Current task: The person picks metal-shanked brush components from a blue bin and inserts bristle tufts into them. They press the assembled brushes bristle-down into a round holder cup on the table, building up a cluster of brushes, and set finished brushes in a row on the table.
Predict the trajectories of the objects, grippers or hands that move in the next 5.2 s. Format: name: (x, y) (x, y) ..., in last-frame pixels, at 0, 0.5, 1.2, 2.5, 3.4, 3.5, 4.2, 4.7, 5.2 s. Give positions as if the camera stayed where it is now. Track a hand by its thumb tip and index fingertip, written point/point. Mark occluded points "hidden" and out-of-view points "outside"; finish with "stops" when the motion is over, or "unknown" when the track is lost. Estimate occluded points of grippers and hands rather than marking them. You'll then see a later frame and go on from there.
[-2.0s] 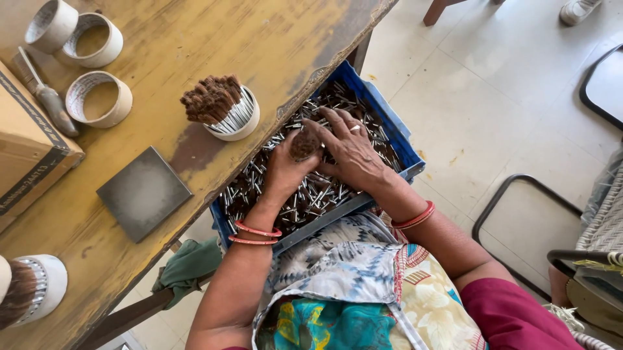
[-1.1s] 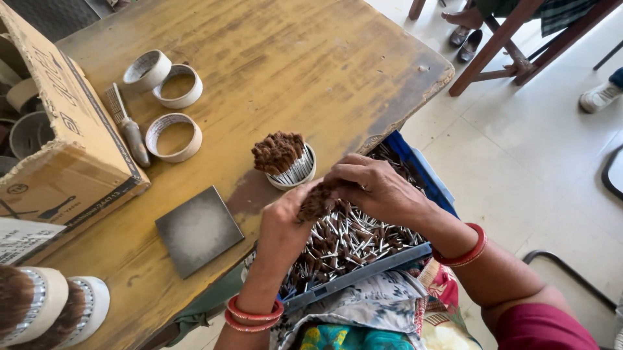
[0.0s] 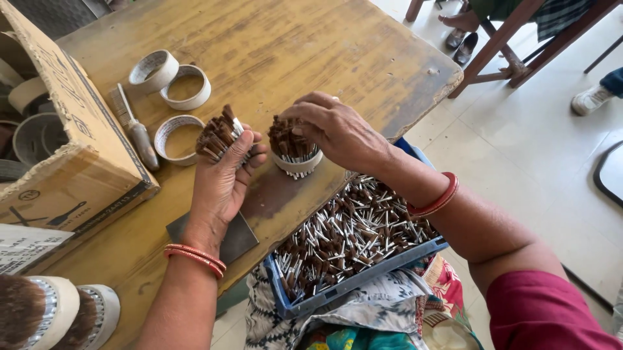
white ring holder filled with brushes: (295, 149) (295, 149) (295, 149) (294, 155) (301, 154) (301, 153) (312, 163) stops
bunch of brown-bristled brush heads: (221, 138) (258, 149) (263, 168) (294, 165) hidden hidden hidden hidden hidden
left hand: (245, 136)/(248, 130) (279, 158)/(270, 140) (284, 162)/(249, 117) (328, 184)/(262, 122) (317, 157)/(277, 120) (318, 156)/(283, 124) (351, 221)/(351, 202) (316, 243)/(346, 198) (341, 254)/(340, 226)
right hand: (299, 133)/(289, 124) (314, 171)/(309, 165) (268, 186)/(254, 170) (306, 167)/(295, 160) (313, 196)/(321, 183) (308, 198)/(316, 184) (367, 212)/(356, 186) (449, 216)/(447, 183) (448, 229)/(445, 196)

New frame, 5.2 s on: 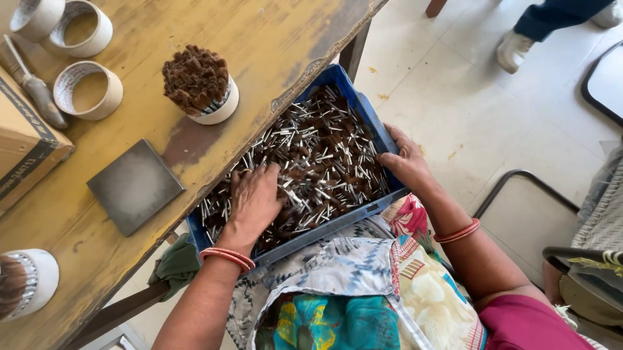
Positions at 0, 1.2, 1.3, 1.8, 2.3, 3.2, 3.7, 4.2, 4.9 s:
bunch of brown-bristled brush heads: hidden (292, 169) (284, 168) (289, 163) (278, 155) (279, 163) (279, 155) (272, 161) (269, 164)
left hand: (279, 196)/(274, 169) (313, 178)/(309, 157) (309, 169)/(306, 157) (308, 172)/(296, 149) (298, 164)/(291, 147) (299, 171)/(292, 154) (299, 163)/(291, 147) (279, 151)/(286, 145) (264, 144)/(273, 145)
right hand: (381, 158)/(379, 125) (299, 176)/(288, 160) (305, 162)/(299, 156) (300, 170)/(295, 141) (295, 170)/(291, 152) (292, 175)/(283, 167) (294, 165)/(288, 149) (294, 171)/(289, 161) (289, 196)/(272, 190)

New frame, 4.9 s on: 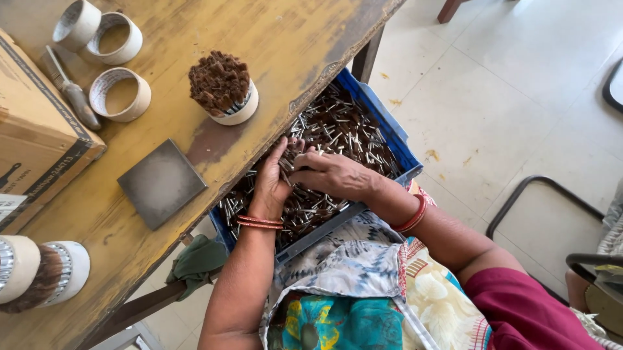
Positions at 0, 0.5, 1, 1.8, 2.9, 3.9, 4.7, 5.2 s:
left hand: (287, 138)/(295, 140) (319, 154)/(315, 144) (304, 146)/(307, 142) (305, 155)/(304, 150) (294, 146)/(299, 144) (311, 154)/(311, 143) (313, 154)/(306, 144) (313, 158)/(302, 142)
right hand: (310, 187)/(294, 181) (314, 172)/(310, 154) (317, 160)/(311, 150) (315, 175)/(302, 165) (315, 180)/(304, 172) (312, 173)/(311, 151) (321, 157)/(317, 147) (311, 174)/(303, 164)

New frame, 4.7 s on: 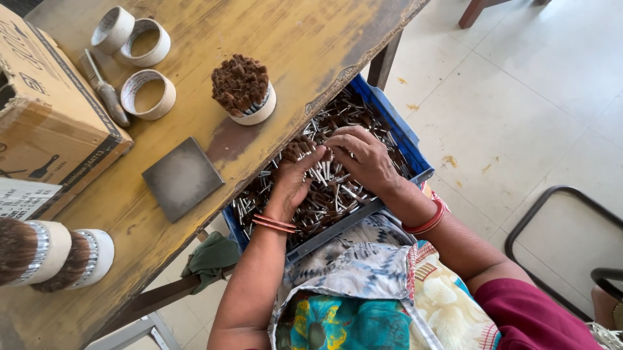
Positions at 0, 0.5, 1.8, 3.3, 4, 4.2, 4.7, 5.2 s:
bunch of brown-bristled brush heads: (301, 153) (307, 150) (310, 154) (305, 158) (299, 153) (299, 151) (307, 159) (317, 153)
left hand: (320, 153)/(313, 143) (320, 157)/(309, 141) (325, 158)/(319, 144) (327, 169)/(324, 147) (313, 149)/(314, 139) (315, 151)/(309, 136) (329, 168)/(331, 148) (330, 155)/(320, 137)
right hand: (328, 155)/(324, 146) (318, 173)/(309, 162) (324, 153)/(315, 139) (315, 191)/(299, 143) (324, 158)/(312, 145) (329, 152)/(311, 137) (317, 188)/(300, 141) (324, 151)/(322, 137)

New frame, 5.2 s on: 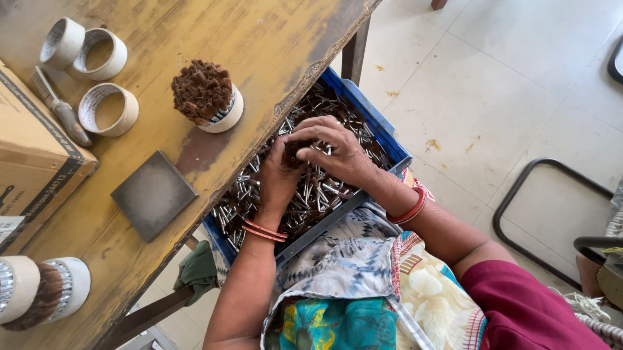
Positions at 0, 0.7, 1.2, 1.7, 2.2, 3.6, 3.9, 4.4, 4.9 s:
bunch of brown-bristled brush heads: (295, 153) (278, 152) (287, 162) (303, 158) (296, 163) (148, 96) (105, 92) (138, 100) (129, 101)
left hand: (309, 154)/(297, 136) (293, 148)/(292, 140) (312, 170)/(310, 149) (318, 167)/(287, 120) (300, 158)/(294, 147) (161, 94)/(171, 90) (125, 85)/(137, 80) (160, 102)/(151, 84) (163, 103)/(141, 70)
right hand: (300, 152)/(296, 138) (303, 156)/(305, 149) (299, 190)/(275, 150) (308, 172)/(297, 146) (312, 151)/(310, 140) (197, 99)/(188, 97) (175, 105)/(146, 59) (134, 96)/(99, 52) (138, 90)/(118, 76)

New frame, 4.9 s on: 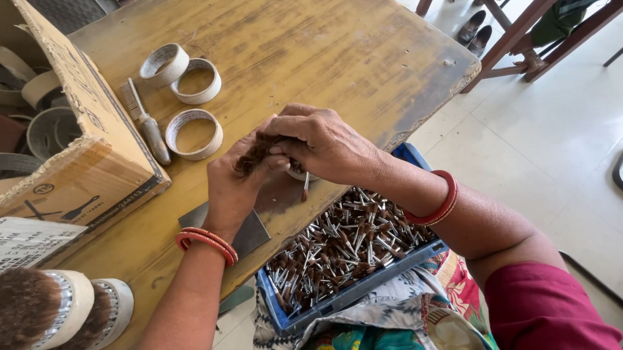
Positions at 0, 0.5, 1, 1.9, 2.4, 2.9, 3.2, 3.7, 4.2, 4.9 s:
white ring holder filled with brushes: (300, 151) (300, 151) (300, 151) (300, 151) (300, 151) (300, 151) (300, 151) (287, 147) (291, 153) (296, 163)
bunch of brown-bristled brush heads: (257, 155) (262, 150) (255, 149) (232, 147) (252, 155) (264, 169) (281, 167) (286, 161) hidden hidden
single metal-shanked brush head: (306, 187) (306, 187) (306, 187) (293, 191) hidden hidden hidden hidden hidden hidden
left hand: (281, 158)/(270, 124) (280, 146)/(282, 148) (273, 142)/(275, 147) (254, 140)/(272, 144) (276, 156)/(286, 140) (285, 160)/(265, 134) (312, 184)/(267, 116) (310, 182)/(267, 104) (312, 186)/(274, 107) (317, 184)/(258, 104)
right hand: (277, 150)/(264, 133) (315, 159)/(310, 156) (313, 166)/(308, 159) (311, 191)/(298, 185) (272, 189)/(256, 134) (264, 195)/(251, 175) (302, 176)/(280, 169) (316, 170)/(295, 163) (315, 171)/(299, 168) (292, 212)/(269, 125)

